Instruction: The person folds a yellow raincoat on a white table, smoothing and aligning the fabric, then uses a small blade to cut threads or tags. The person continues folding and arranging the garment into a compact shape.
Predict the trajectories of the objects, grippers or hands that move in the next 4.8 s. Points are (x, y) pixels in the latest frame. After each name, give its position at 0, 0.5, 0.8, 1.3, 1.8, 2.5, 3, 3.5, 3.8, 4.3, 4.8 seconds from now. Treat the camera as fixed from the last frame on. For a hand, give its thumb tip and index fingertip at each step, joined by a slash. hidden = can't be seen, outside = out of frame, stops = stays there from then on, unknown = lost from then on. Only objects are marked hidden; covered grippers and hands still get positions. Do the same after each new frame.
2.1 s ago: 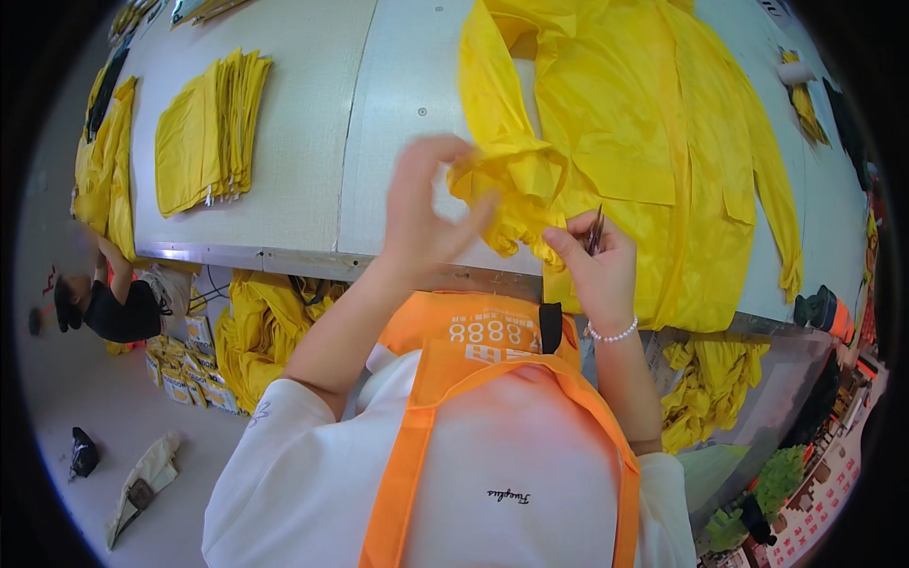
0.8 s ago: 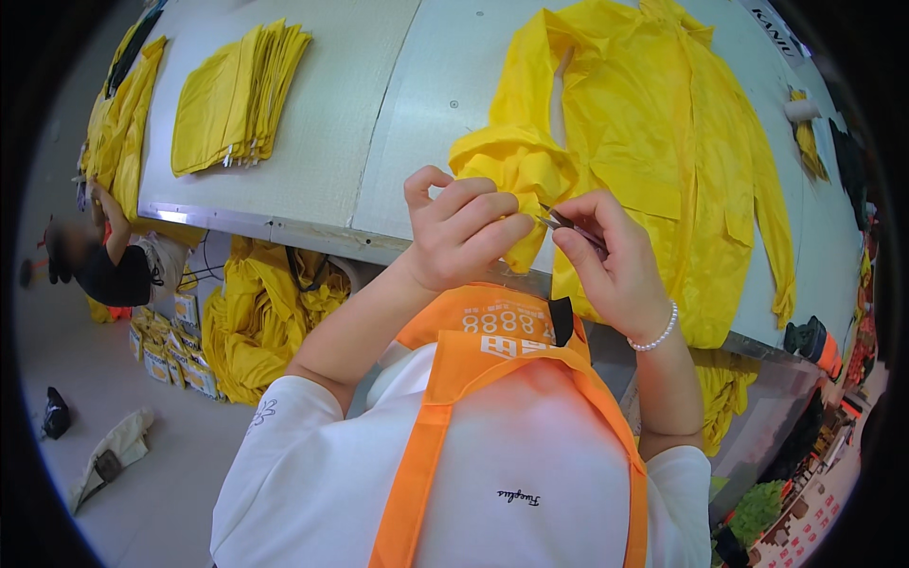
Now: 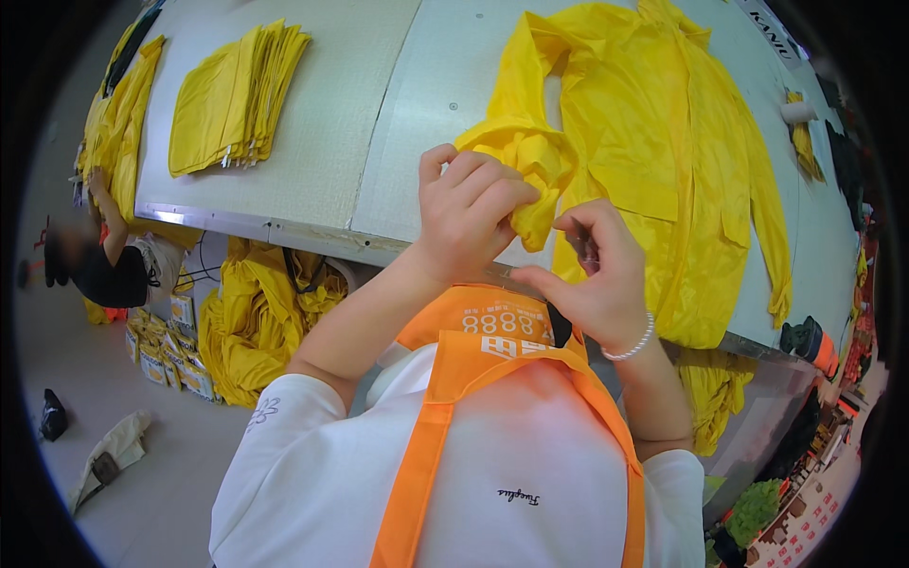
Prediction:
small thread snips: (587, 250) (584, 195) (579, 214) (578, 217) (560, 221) (597, 201) (579, 201) (572, 201) (568, 200) (589, 203) (576, 201)
left hand: (515, 200)/(526, 193) (501, 244)/(516, 224) (494, 216)/(496, 147) (505, 210)/(506, 190) (508, 209)/(512, 193) (524, 186)/(526, 197) (528, 194)/(527, 202) (529, 172)/(532, 185) (531, 174)/(534, 189) (502, 166)/(510, 178) (523, 194)/(523, 186)
right hand: (542, 248)/(565, 228) (550, 196)/(553, 181) (550, 200)/(549, 177) (557, 232)/(570, 204) (547, 224)/(555, 211) (563, 190)/(572, 188) (548, 203)/(554, 202) (561, 209)/(572, 194) (556, 204)/(566, 191) (547, 198)/(557, 174) (547, 197)/(552, 201)

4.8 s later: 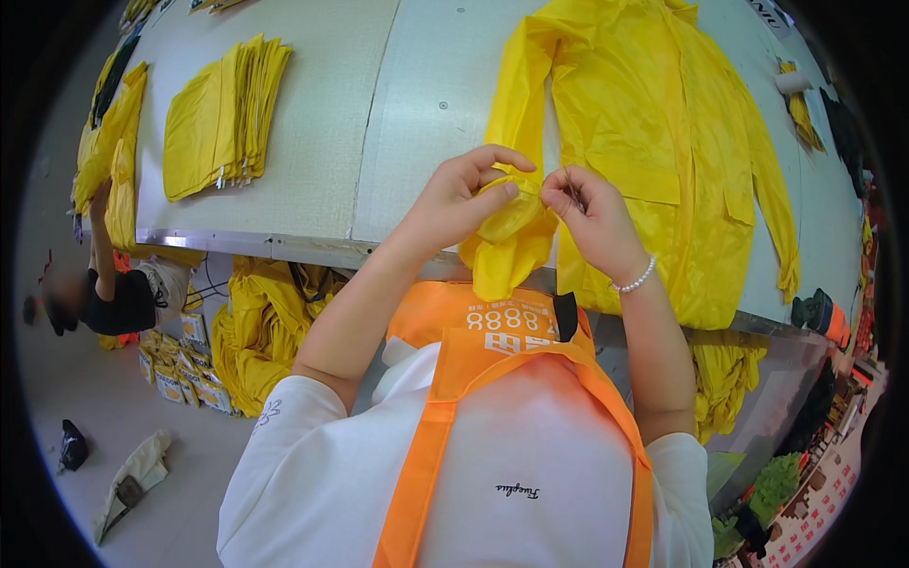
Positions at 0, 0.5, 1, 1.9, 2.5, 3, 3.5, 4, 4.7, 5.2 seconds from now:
yellow raincoat: (655, 145) (653, 145) (654, 146) (653, 146) (652, 148) (652, 149) (655, 153) (674, 169) (668, 153) (668, 153)
small thread snips: (575, 196) (574, 186) (561, 202) (599, 206) (546, 196) (575, 227) (647, 233) (587, 242) (689, 269) (656, 215)
left hand: (520, 193)/(519, 184) (528, 198)/(520, 192) (534, 207)/(528, 200) (527, 193)/(522, 181) (458, 137)/(439, 117) (447, 139)/(436, 137) (465, 176)/(452, 185) (434, 199)/(431, 201) (607, 260)/(601, 211) (595, 244)/(585, 205)
right hand: (544, 194)/(551, 197) (568, 191)/(569, 186) (552, 212)/(561, 198) (557, 222)/(568, 199) (537, 187)/(542, 172) (562, 209)/(574, 211) (630, 229)/(638, 224) (565, 247)/(573, 229) (691, 276)/(703, 258) (662, 214)/(657, 196)

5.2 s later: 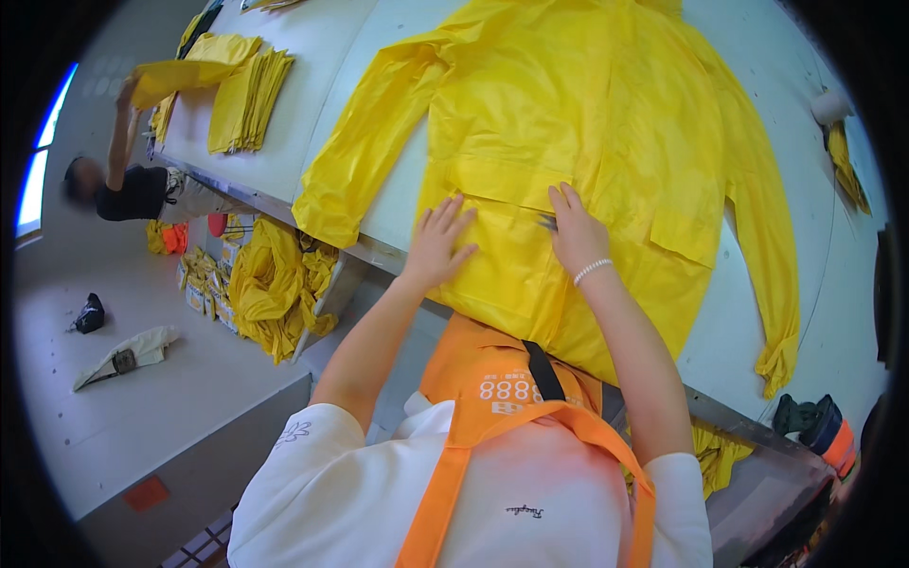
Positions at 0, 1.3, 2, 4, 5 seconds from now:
yellow raincoat: (582, 149) (631, 154) (608, 160) (641, 157) (672, 177)
small thread snips: (550, 223) (659, 248) (725, 296) (741, 286) (732, 277)
left hand: (472, 242)/(462, 201) (565, 229)/(566, 185) (552, 219)/(561, 170) (709, 274)/(716, 268) (713, 260)/(712, 251)
right hand: (559, 222)/(555, 202) (648, 242)/(633, 235) (709, 288)/(722, 285) (733, 278)/(732, 278) (730, 282)/(742, 277)

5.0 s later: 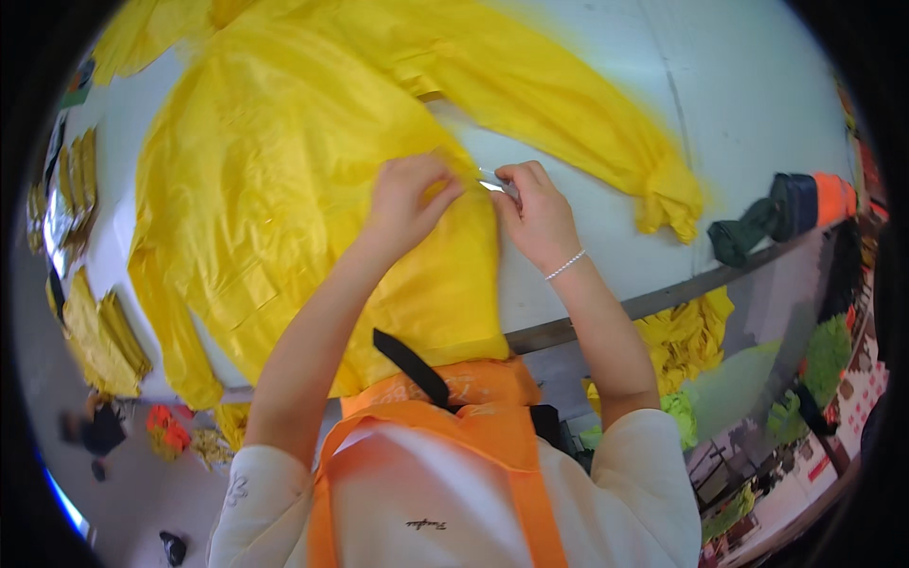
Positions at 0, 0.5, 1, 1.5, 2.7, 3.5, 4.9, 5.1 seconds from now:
yellow raincoat: (305, 199) (300, 212) (287, 271) (278, 287) (289, 345) (301, 326) (352, 298) (364, 283)
small thread snips: (501, 186) (669, 219) (620, 252) (536, 304) (567, 332) (563, 317) (509, 330) (507, 325)
left hand: (450, 199)/(442, 191) (363, 396)/(348, 383) (428, 280)/(463, 255) (453, 307)/(457, 264) (514, 349)/(514, 319) (508, 300)/(507, 280) (465, 287)/(467, 278) (475, 284)/(476, 278)
right hand: (502, 194)/(515, 174) (646, 219)/(671, 209) (571, 356)/(578, 330) (503, 324)/(487, 298) (528, 327)/(535, 323) (555, 329)/(563, 311) (510, 345)/(524, 325) (499, 343)/(516, 325)

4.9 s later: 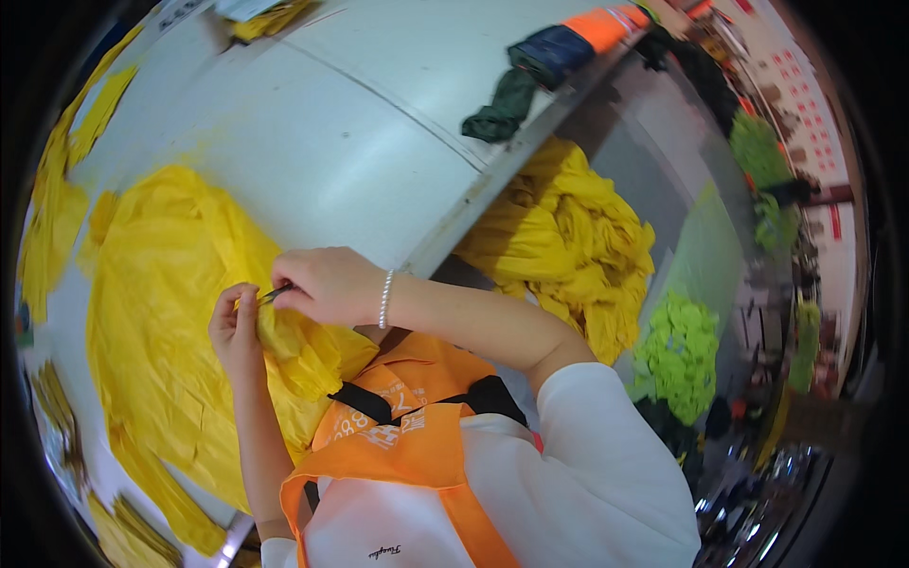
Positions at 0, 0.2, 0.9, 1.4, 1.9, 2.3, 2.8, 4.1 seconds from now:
yellow raincoat: (185, 327) (193, 320) (158, 368) (157, 375) (162, 373) (160, 385) (172, 384) (152, 375)
small thread snips: (276, 294) (285, 302) (206, 331) (210, 320) (260, 261) hidden hidden (324, 375)
left hand: (249, 292)/(252, 288) (260, 289)/(265, 288) (228, 293)/(240, 286) (225, 285)/(240, 279) (304, 478)/(285, 469) (259, 326)/(249, 265) (290, 303)/(275, 307) (248, 357)/(237, 362)
right hand: (282, 303)/(290, 287) (287, 313)/(297, 296) (247, 312)/(253, 294) (251, 310)/(253, 287) (272, 240)/(300, 227) (244, 223)/(260, 231) (318, 201)/(323, 210) (333, 357)/(322, 342)

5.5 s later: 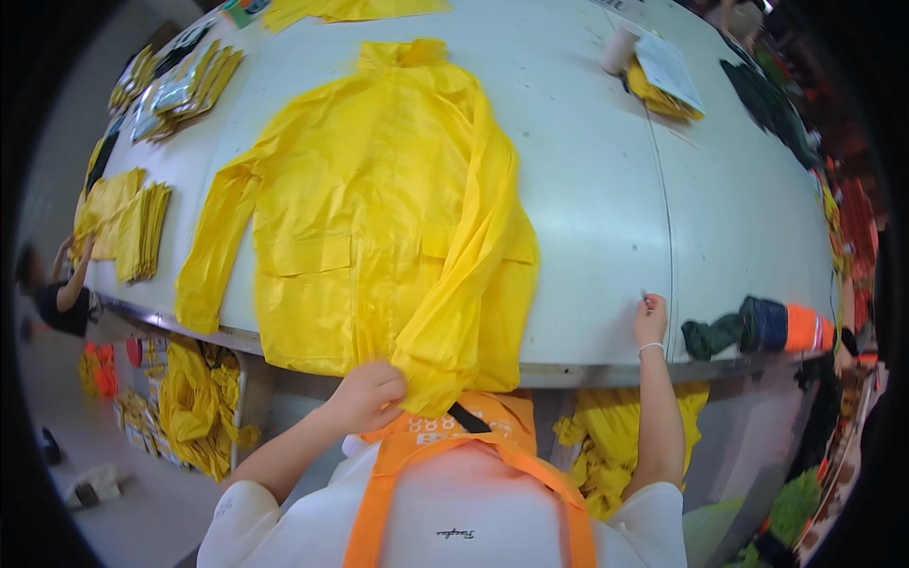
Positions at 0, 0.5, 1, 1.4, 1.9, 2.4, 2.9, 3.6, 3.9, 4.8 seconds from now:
yellow raincoat: (384, 213) (362, 230) (364, 313) (334, 463) (443, 459) (320, 267) (321, 251) (293, 239) (288, 233) (312, 224)
small thread snips: (648, 302) (675, 275) stops
left hand: (399, 404)/(396, 398) (377, 275)/(351, 248) (256, 463)/(270, 437) outside/(151, 555) (171, 503)/(155, 496) (186, 392)/(159, 386) (187, 291)/(183, 294) (152, 230)/(155, 232) (182, 218)/(179, 231) (204, 226)/(195, 208)
right hand: (638, 305)/(646, 299) (446, 206)/(447, 193) (452, 294)/(445, 293) (424, 393)/(417, 379) (802, 529)/(850, 453) (209, 167)/(204, 134) (357, 240)/(355, 204) (350, 217)/(347, 183) (354, 221)/(352, 186) (368, 220)/(388, 189)

